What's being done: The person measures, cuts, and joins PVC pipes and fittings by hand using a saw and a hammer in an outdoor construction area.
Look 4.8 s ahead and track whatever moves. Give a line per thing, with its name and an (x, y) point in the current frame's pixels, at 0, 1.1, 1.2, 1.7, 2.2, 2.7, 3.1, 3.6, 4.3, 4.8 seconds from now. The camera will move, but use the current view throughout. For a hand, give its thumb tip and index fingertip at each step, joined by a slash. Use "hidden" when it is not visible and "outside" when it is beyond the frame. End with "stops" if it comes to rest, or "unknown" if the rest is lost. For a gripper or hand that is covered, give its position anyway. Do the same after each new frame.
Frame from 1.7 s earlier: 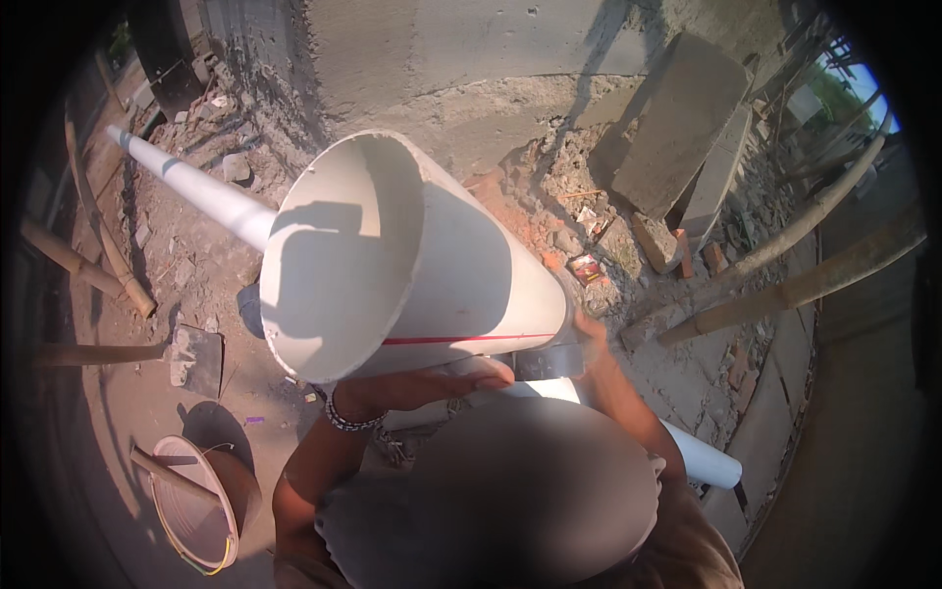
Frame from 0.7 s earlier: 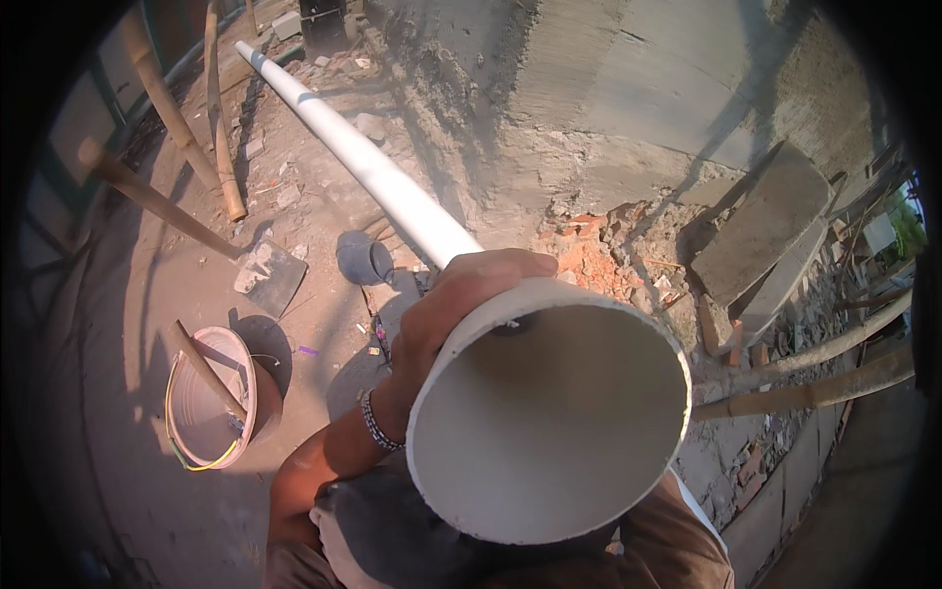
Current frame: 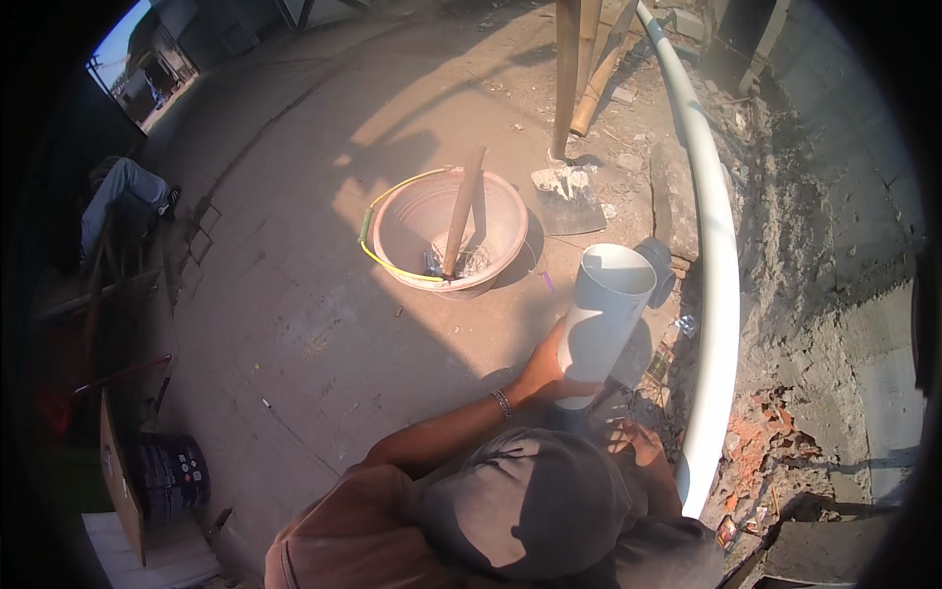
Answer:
short white PVC pipe with grey elbow fitting: (601, 331) (499, 383) (504, 378) (561, 352) (583, 357) (628, 326) (591, 398) (591, 438) (678, 212) (777, 325)
wooden-handled ball-peen hammer: (462, 218) (481, 242) (489, 245) (655, 203) (630, 323) (720, 283) (822, 358) (817, 428) (853, 387) (905, 404)
left hand: (602, 386)/(588, 314) (508, 398)/(480, 326) (521, 400)/(490, 322) (568, 376)/(551, 297) (595, 383)/(592, 308) (599, 361)/(597, 301) (571, 368)/(597, 301) (562, 409)/(611, 333) (668, 169)/(721, 223) (766, 296)/(796, 308)
right hand: (629, 427)/(615, 425) (490, 224)/(494, 222) (505, 216)/(507, 214) (680, 318)/(704, 304) (687, 442)/(706, 410) (728, 425)/(742, 393) (780, 489)/(805, 459) (756, 532)/(781, 499) (781, 482)/(806, 446) (788, 451)/(863, 398)

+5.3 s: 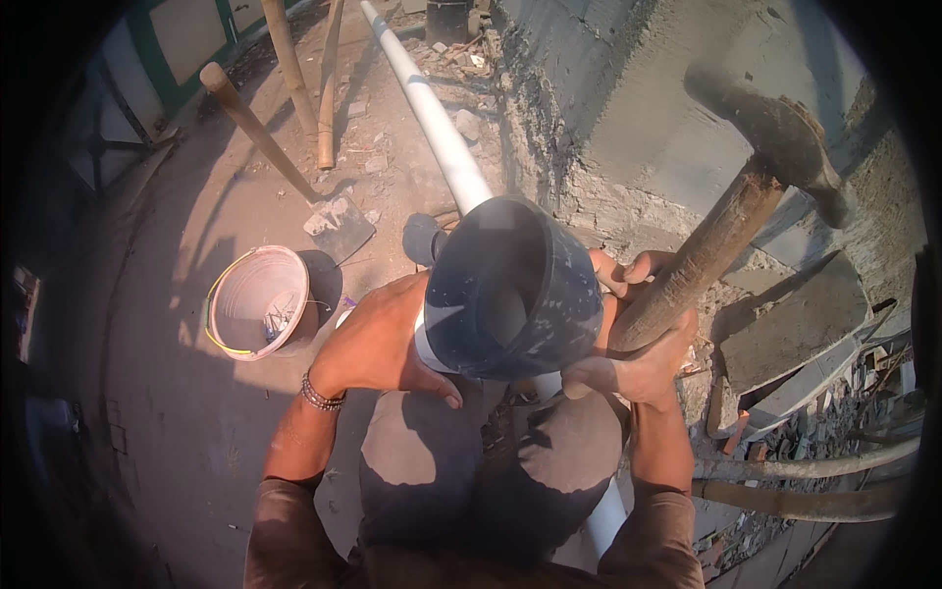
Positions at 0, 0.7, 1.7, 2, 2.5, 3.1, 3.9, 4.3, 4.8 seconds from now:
short white PVC pipe with grey elbow fitting: (500, 294) (527, 249) (497, 332) (486, 336) (479, 329) (448, 375) (493, 347) (485, 344) (481, 343)
wooden-handled ball-peen hammer: (729, 221) (700, 264) (625, 403) (610, 423) (606, 382) (636, 375) (651, 278) (669, 260) (700, 282)
left hand: (463, 386)/(451, 291) (521, 275)/(486, 192) (472, 355)/(452, 266) (461, 355)/(445, 271) (457, 357)/(432, 274) (456, 376)/(435, 310) (472, 376)/(473, 302) (471, 376)/(470, 297) (462, 367)/(459, 296)
right hand: (572, 353)/(625, 260) (672, 355)/(670, 329) (610, 378)/(599, 366) (601, 376)/(586, 370) (591, 386)/(583, 383) (587, 398)/(612, 378) (650, 357)/(662, 347) (646, 360)/(660, 334) (627, 344)/(640, 335)

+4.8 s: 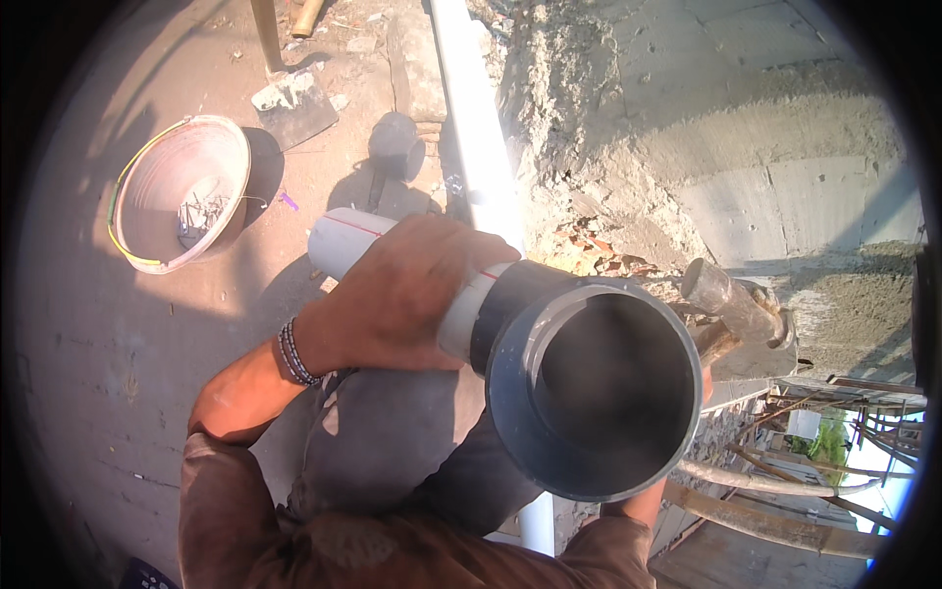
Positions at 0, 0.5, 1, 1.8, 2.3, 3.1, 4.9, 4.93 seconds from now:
short white PVC pipe with grey elbow fitting: (523, 324) (512, 313) (618, 190) (639, 289) (707, 344) (779, 364) (785, 410) (785, 415)
wooden-handled ball-peen hammer: (724, 324) (676, 267) (748, 340) (740, 373) (778, 409) (720, 425) (775, 433) (797, 426)
left hand: (481, 342)/(513, 258) (478, 337)/(510, 242) (624, 275)/(598, 143) (590, 414)/(622, 228) (730, 420)/(749, 289) (827, 408)/(772, 330) (834, 429)/(767, 384) (835, 430)/(768, 386)
right hand: (637, 349)/(650, 344) (613, 357)/(635, 326) (731, 374)/(730, 344) (726, 420)/(740, 373) (738, 453)/(761, 414) (718, 472)/(744, 427) (735, 482)/(760, 437) (738, 477)/(767, 431)

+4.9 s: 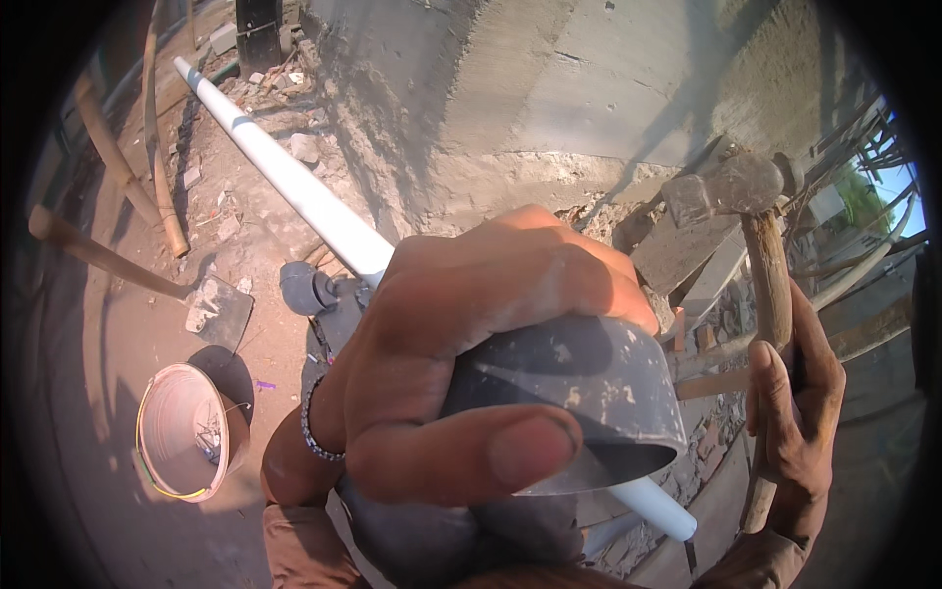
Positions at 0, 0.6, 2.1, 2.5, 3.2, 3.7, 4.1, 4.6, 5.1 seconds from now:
short white PVC pipe with grey elbow fitting: (574, 390) (565, 405) (476, 383) (447, 372) (439, 373) (445, 392) (415, 406) (420, 407) (439, 407)
wooden-handled ball-peen hammer: (765, 272) (685, 254) (724, 312) (674, 345) (675, 345) (705, 298) (660, 308) (734, 283) (667, 320)
left hand: (533, 452)/(614, 319) (523, 517)/(621, 336) (422, 273)/(558, 254) (393, 286)/(544, 252) (377, 307)/(528, 252) (359, 350)/(501, 276) (334, 374)/(535, 278) (318, 372)/(526, 283) (387, 418)/(524, 265)
right hand: (726, 380)/(737, 302) (689, 341)/(681, 271) (700, 361)/(712, 312) (671, 380)/(693, 327) (670, 385)/(694, 328) (701, 336)/(703, 280) (658, 343)/(669, 296) (695, 338)/(699, 292) (644, 367)/(654, 323)

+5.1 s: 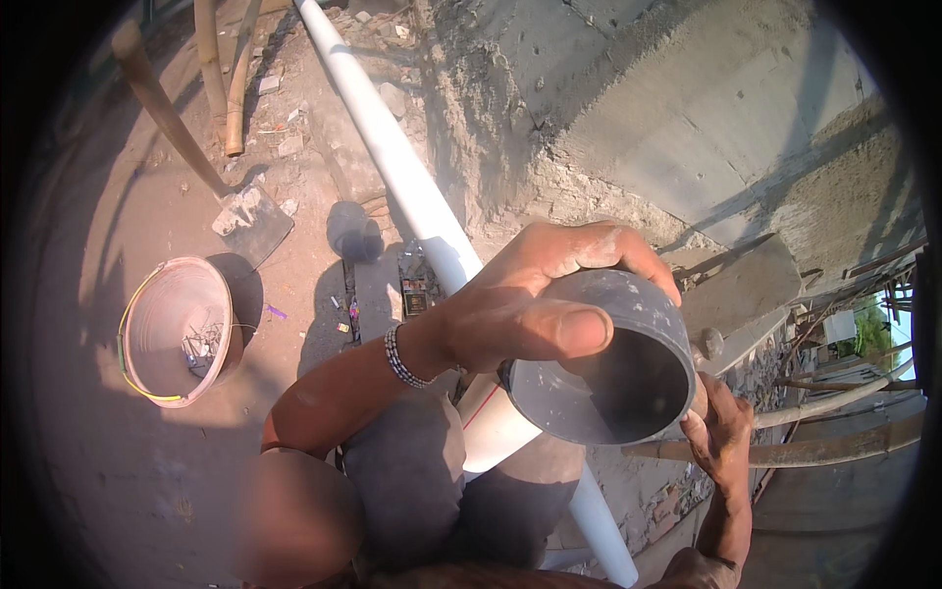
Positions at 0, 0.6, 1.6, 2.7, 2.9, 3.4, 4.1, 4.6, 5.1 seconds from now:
short white PVC pipe with grey elbow fitting: (567, 386) (604, 364) (570, 386) (584, 382) (593, 387) (574, 314) (561, 322) (549, 330) (552, 332)
wooden-handled ball-peen hammer: (704, 375) (721, 323) (652, 252) (660, 250) (586, 269) (773, 292) (755, 234) (666, 314) (729, 232)
left hand: (569, 379)/(650, 287) (568, 446)/(568, 280) (563, 411)/(570, 324) (554, 443)/(568, 365) (532, 470)/(553, 415) (568, 383)/(516, 239) (531, 210)/(600, 246) (522, 233)/(589, 265) (517, 236)/(580, 263)
right hand: (674, 410)/(691, 375) (711, 353)/(710, 321) (670, 294)/(663, 263) (661, 303)/(655, 269) (657, 325)/(653, 281) (762, 340)/(763, 295) (724, 348)/(742, 310) (703, 368)/(724, 332) (731, 314)/(753, 288)

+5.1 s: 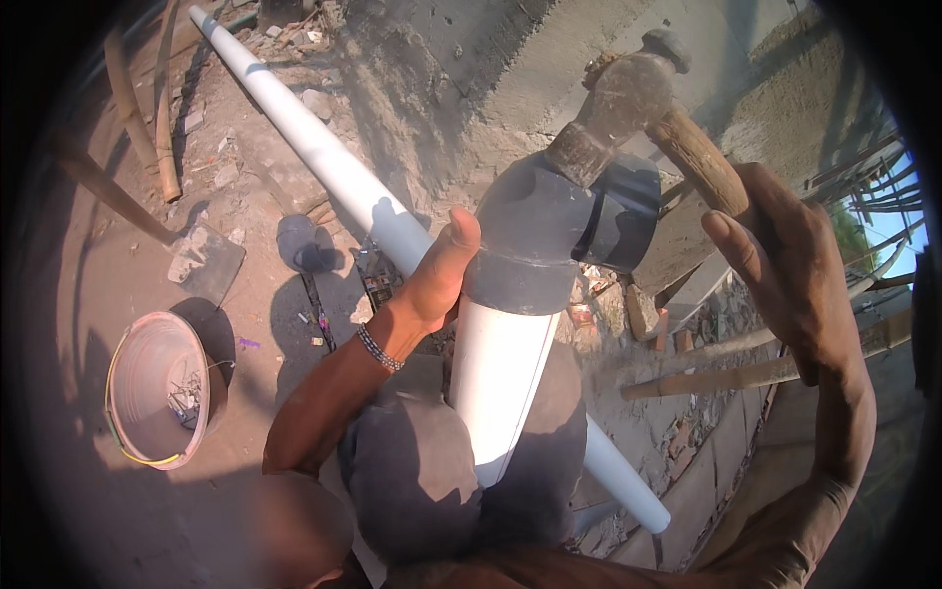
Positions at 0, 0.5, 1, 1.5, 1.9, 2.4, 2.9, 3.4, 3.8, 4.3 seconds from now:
short white PVC pipe with grey elbow fitting: (518, 287) (512, 261) (583, 330) (628, 334) (636, 352) (576, 294) (543, 304) (550, 307) stops
wooden-handled ball-peen hammer: (677, 144) (821, 242) (718, 280) (687, 203) (643, 217) (710, 146) (716, 235) (682, 248) (664, 259) (705, 216)
left hand: (457, 197)/(532, 212) (521, 258)/(500, 184) (532, 325)/(543, 228) (641, 369)/(608, 257) (663, 409)/(651, 278) (569, 338)/(539, 243) (539, 313)/(549, 226) (582, 358)/(519, 213) (579, 354)/(518, 226) (577, 354)/(514, 226)
right hand: (699, 225)/(717, 196) (794, 286)/(777, 251) (705, 313)/(705, 289) (706, 259)/(697, 223) (685, 252)/(684, 234) (720, 197)/(706, 190) (736, 304)/(731, 262) (705, 298)/(724, 277) (702, 310)/(723, 283) (712, 292)/(735, 261)

